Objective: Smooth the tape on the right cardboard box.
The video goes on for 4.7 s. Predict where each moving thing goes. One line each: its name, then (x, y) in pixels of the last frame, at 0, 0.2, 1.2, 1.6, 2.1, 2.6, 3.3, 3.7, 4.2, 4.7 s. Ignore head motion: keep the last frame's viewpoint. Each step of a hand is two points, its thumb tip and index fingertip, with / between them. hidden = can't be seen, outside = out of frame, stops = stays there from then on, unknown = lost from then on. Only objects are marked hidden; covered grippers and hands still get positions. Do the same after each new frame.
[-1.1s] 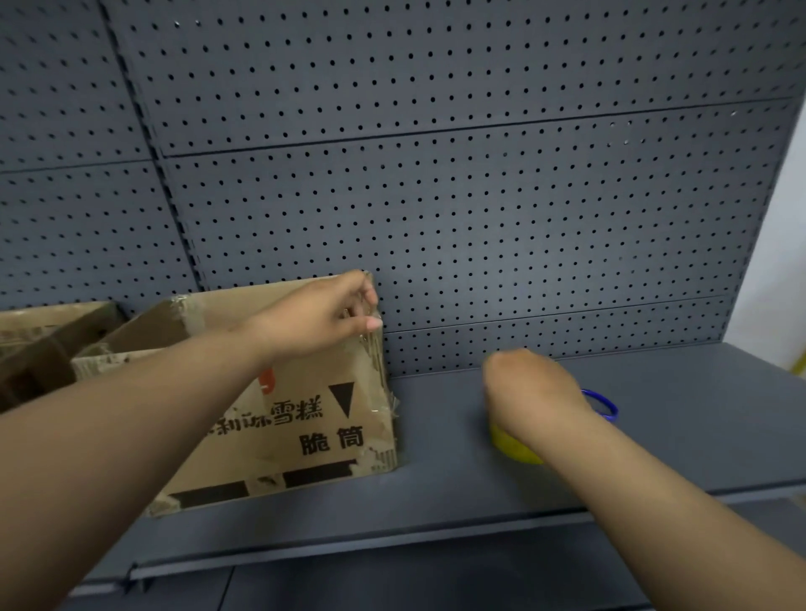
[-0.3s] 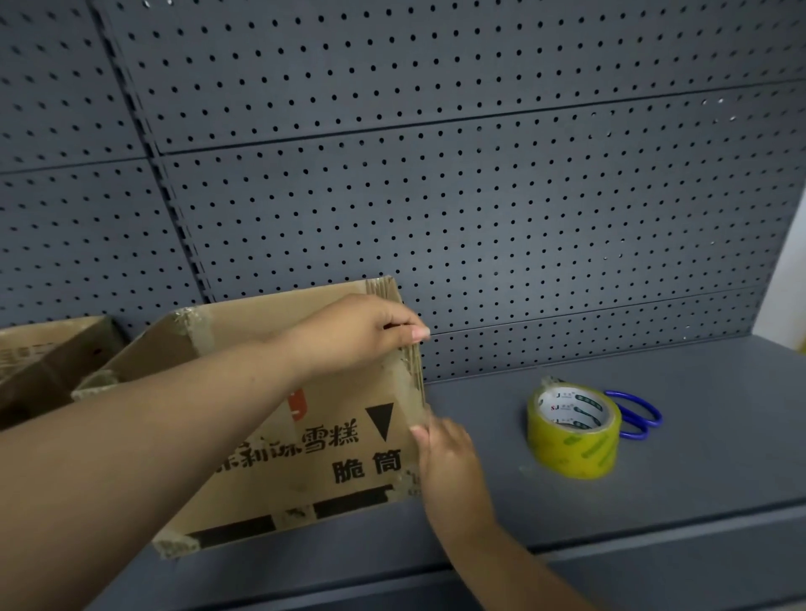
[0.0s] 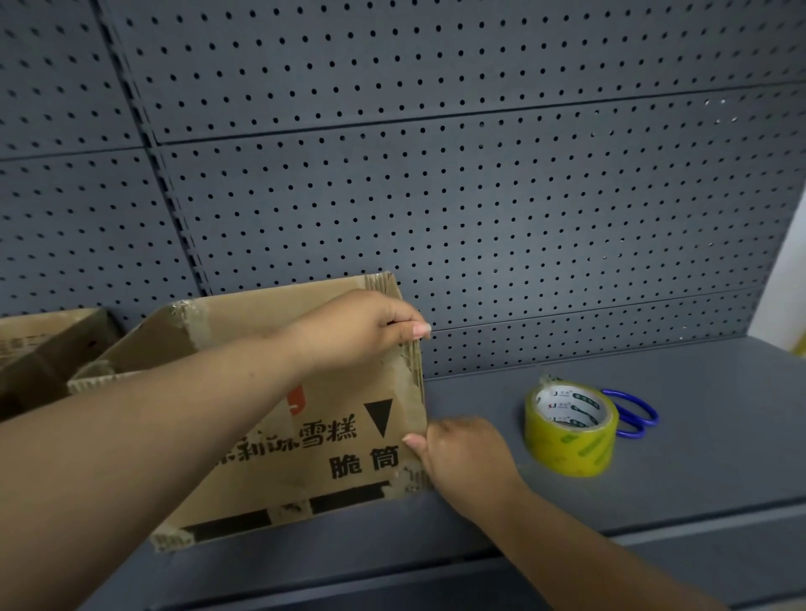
open cardboard box with black triangle print and shipping label: (277, 413) (278, 413) (274, 412) (270, 411) (270, 407) (339, 476) (289, 466) (260, 449) (270, 440) (271, 429)
left hand: (430, 328)/(431, 335) (431, 330)/(431, 339) (412, 268)/(427, 301) (415, 278)/(426, 305) (447, 301)/(418, 292) (263, 469)/(347, 408) (84, 461)/(155, 423) (100, 388)/(142, 385) (207, 393)/(222, 399) (177, 385)/(227, 378)
right hand: (400, 429)/(432, 440) (398, 426)/(423, 436) (383, 320)/(399, 321) (396, 402)/(420, 405) (418, 417)/(459, 426) (475, 304)/(408, 281) (213, 445)/(235, 439) (155, 400)/(169, 375) (416, 359)/(403, 332) (415, 349)/(406, 321)

